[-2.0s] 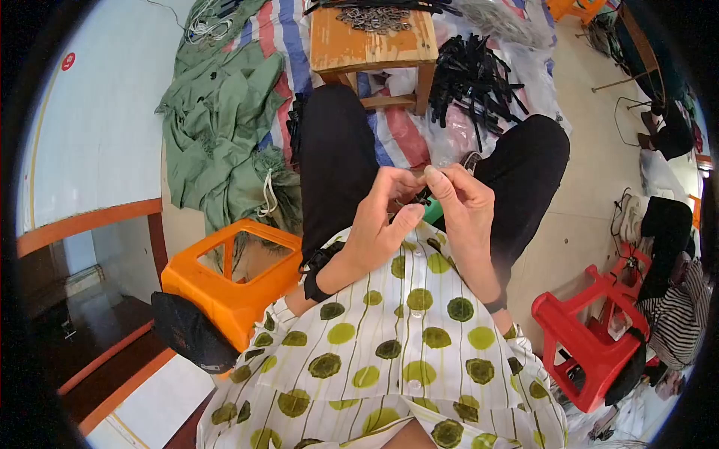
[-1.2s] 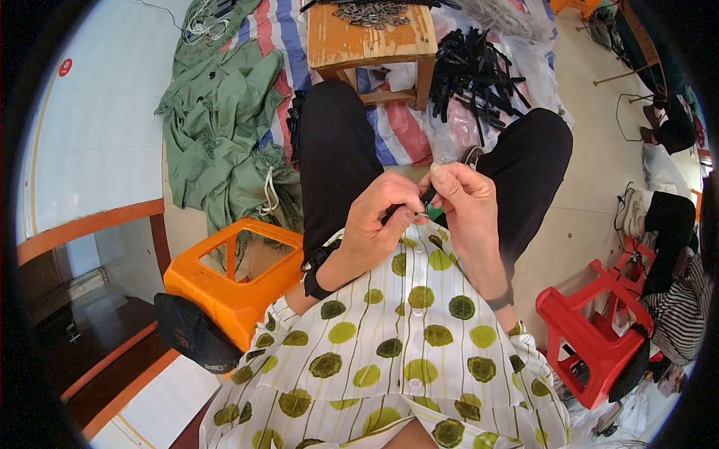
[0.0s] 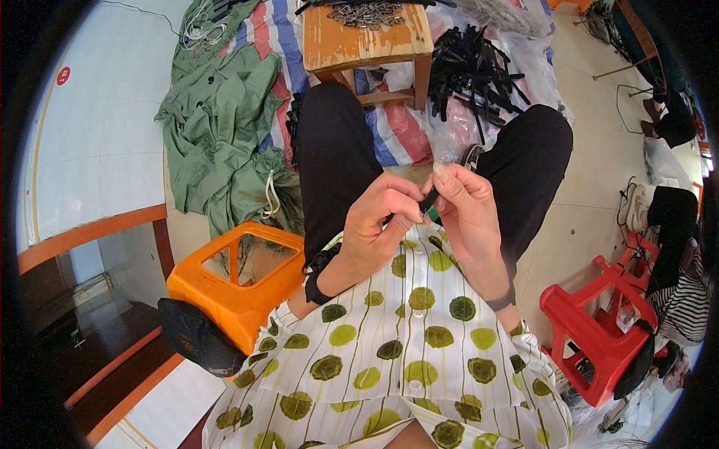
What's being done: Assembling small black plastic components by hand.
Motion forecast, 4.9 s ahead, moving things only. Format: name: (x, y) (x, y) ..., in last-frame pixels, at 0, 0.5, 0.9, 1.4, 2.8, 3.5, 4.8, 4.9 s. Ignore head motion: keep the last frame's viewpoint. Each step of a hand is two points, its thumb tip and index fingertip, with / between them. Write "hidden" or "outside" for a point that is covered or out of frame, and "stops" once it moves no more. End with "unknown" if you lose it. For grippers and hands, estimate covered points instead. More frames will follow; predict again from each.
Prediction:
black strap with metal buckle: (426, 203) (424, 198) (428, 195) (428, 197) (416, 198) (410, 183) (407, 175) (405, 176)
left hand: (417, 214)/(417, 214) (415, 208)/(417, 207) (415, 208)/(424, 210) (417, 210)/(421, 209) (408, 205)/(406, 189) (407, 195)/(398, 178) (401, 188)/(404, 194) (401, 188)/(401, 190)
right hand: (442, 171)/(430, 185) (438, 169)/(427, 180) (436, 167)/(424, 181) (440, 166)/(428, 179) (426, 183)/(426, 181) (436, 167)/(431, 161) (432, 172)/(425, 173) (431, 176)/(423, 182)

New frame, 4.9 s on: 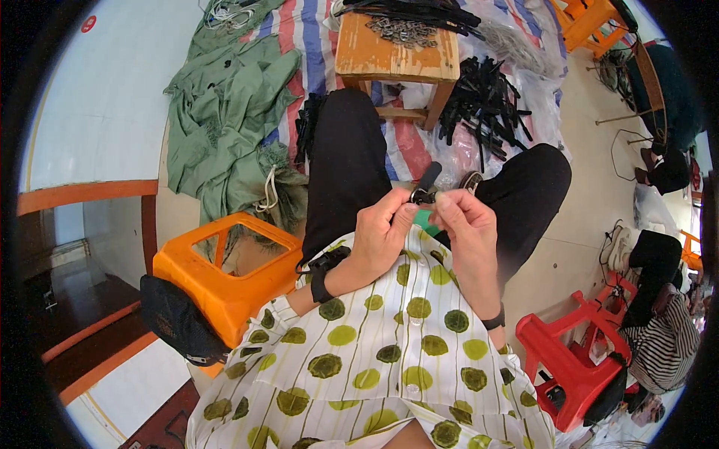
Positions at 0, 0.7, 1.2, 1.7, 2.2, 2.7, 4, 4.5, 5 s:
black strap with metal buckle: (421, 194) (422, 197) (423, 200) (419, 204) (425, 206) (423, 204) (326, 151) hidden hidden
left hand: (416, 205)/(414, 206) (415, 206)/(419, 199) (420, 207)/(427, 196) (431, 211)/(422, 202) (431, 216)/(417, 216) (416, 211)/(424, 206) (327, 152)/(330, 149) (349, 125)/(347, 117) (405, 12)/(408, 3)
right hand: (446, 198)/(438, 202) (435, 205)/(427, 208) (432, 206)/(428, 213) (436, 204)/(429, 208) (451, 197)/(440, 200) (436, 187)/(434, 192) (460, 199)/(454, 205) (469, 220)/(463, 226) (461, 221)/(452, 226)

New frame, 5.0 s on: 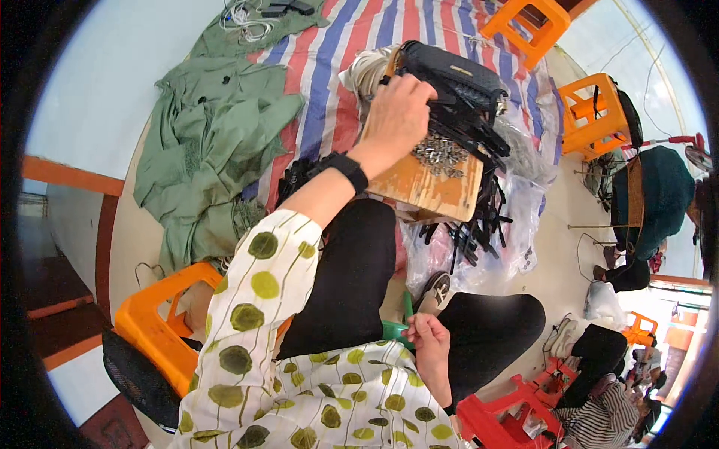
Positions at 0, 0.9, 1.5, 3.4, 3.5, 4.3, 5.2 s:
flat black strap: hidden (401, 78) (393, 161) hidden hidden (412, 279) (402, 246)
left hand: (427, 108)/(433, 100) (428, 100)/(435, 92) (442, 160)/(441, 148) (397, 140)/(399, 127) (400, 141)/(401, 128) (431, 297)/(430, 290) (417, 254)/(413, 256)
right hand: (421, 318)/(411, 321) (416, 316)/(406, 320) (419, 313)/(411, 317) (409, 312)/(398, 316) (409, 313)/(398, 317) (460, 315)/(448, 311) (544, 358)/(543, 353)

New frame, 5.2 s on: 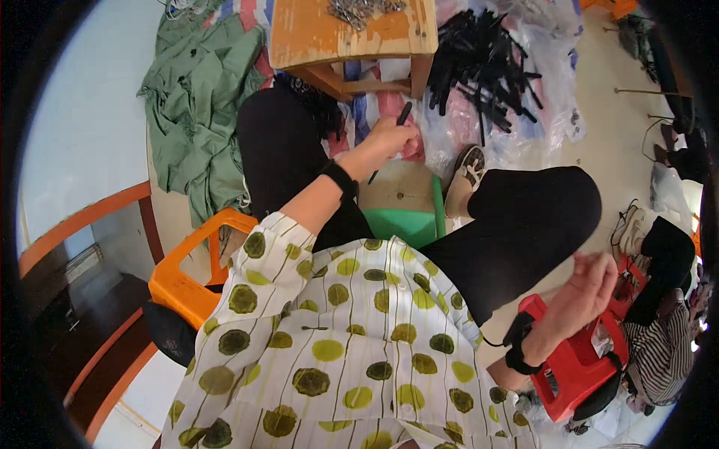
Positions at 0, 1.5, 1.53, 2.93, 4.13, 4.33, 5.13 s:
flat black strap: (398, 126) (387, 211) (387, 212) (361, 202) (352, 217) (358, 213) (346, 194)
small metal buckle: hidden hidden hidden hidden (381, 196) (395, 190) (374, 207)
left hand: (418, 131)/(416, 134) (391, 216)/(386, 218) (391, 218)/(386, 219) (365, 199)/(385, 178) (373, 208)/(373, 196) (363, 198)/(380, 178) (369, 206)/(369, 198)
right hand: (602, 263)/(600, 254) (396, 213)/(391, 212) (396, 213)/(391, 212) (439, 199)/(435, 184) (388, 204)/(386, 198) (405, 194)/(398, 191) (399, 198)/(385, 200)

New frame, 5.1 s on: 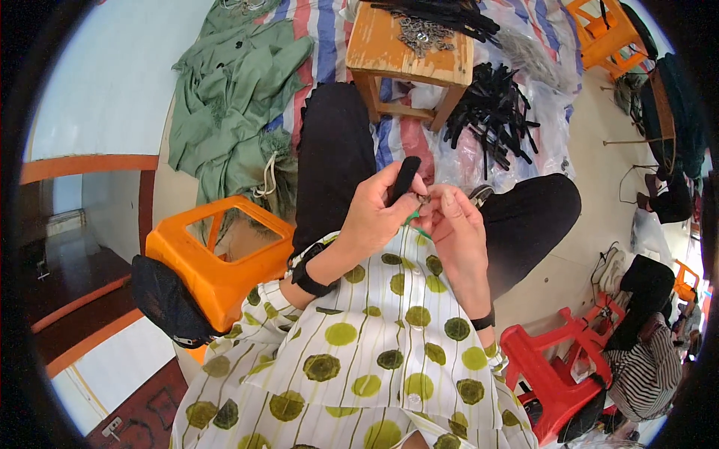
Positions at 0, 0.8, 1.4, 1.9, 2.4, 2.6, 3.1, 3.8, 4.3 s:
flat black strap: (401, 185) (373, 184) (404, 205) (407, 189) (424, 205) (412, 202) (415, 214) (416, 218) (403, 211)
small metal buckle: (424, 200) (424, 202) (424, 204) (466, 196) (446, 202) (451, 201) (437, 210) (425, 217) hidden
left hand: (420, 199)/(421, 191) (395, 191)/(394, 184) (417, 204)/(425, 195) (408, 198)/(418, 178) (423, 216)/(436, 196) (414, 212)/(418, 197) (413, 221)/(422, 211) (425, 226)/(422, 208) (402, 215)/(397, 205)
right hand: (448, 194)/(433, 196) (410, 200)/(414, 194) (434, 210)/(432, 210) (474, 199)/(465, 198) (457, 203)/(451, 206) (460, 203)/(454, 205) (451, 206)/(445, 210) (446, 207)/(437, 217) (436, 205)/(436, 201)

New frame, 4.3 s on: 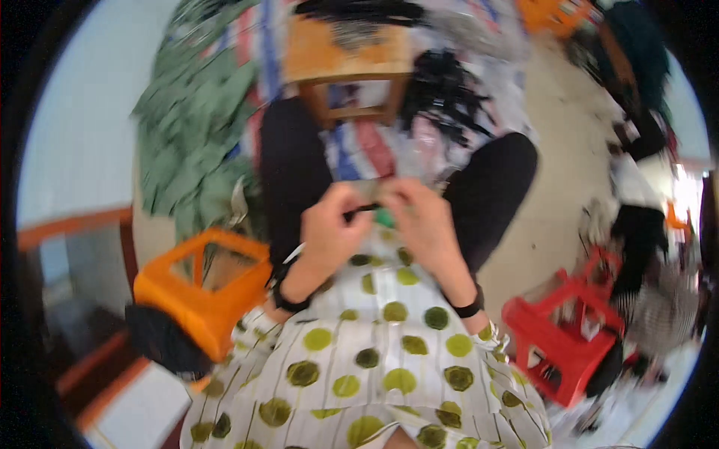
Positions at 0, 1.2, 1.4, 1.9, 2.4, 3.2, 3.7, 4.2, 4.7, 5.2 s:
flat black strap: (362, 210) (366, 209) (388, 223) (395, 235) (387, 234) (386, 234) (388, 232) (390, 243) (385, 244) (400, 209)
small metal buckle: hidden (380, 203) (390, 223) (397, 234) (387, 234) (387, 234) (383, 222) (394, 227) (394, 237) (401, 211)
left hand: (363, 214)/(356, 205) (375, 218)/(367, 203) (394, 230)/(389, 214) (409, 244)/(401, 228) (399, 242)/(389, 228) (396, 241)/(385, 229) (381, 228)/(381, 224) (380, 226)/(396, 221) (384, 229)/(390, 239) (392, 218)/(393, 198)
right hand: (391, 197)/(391, 193) (391, 180)/(390, 170) (415, 205)/(417, 218) (428, 219)/(424, 235) (418, 221)/(424, 248) (421, 217)/(419, 240) (419, 213)/(408, 226) (402, 212)/(391, 214) (412, 198)/(399, 210) (422, 187)/(415, 188)

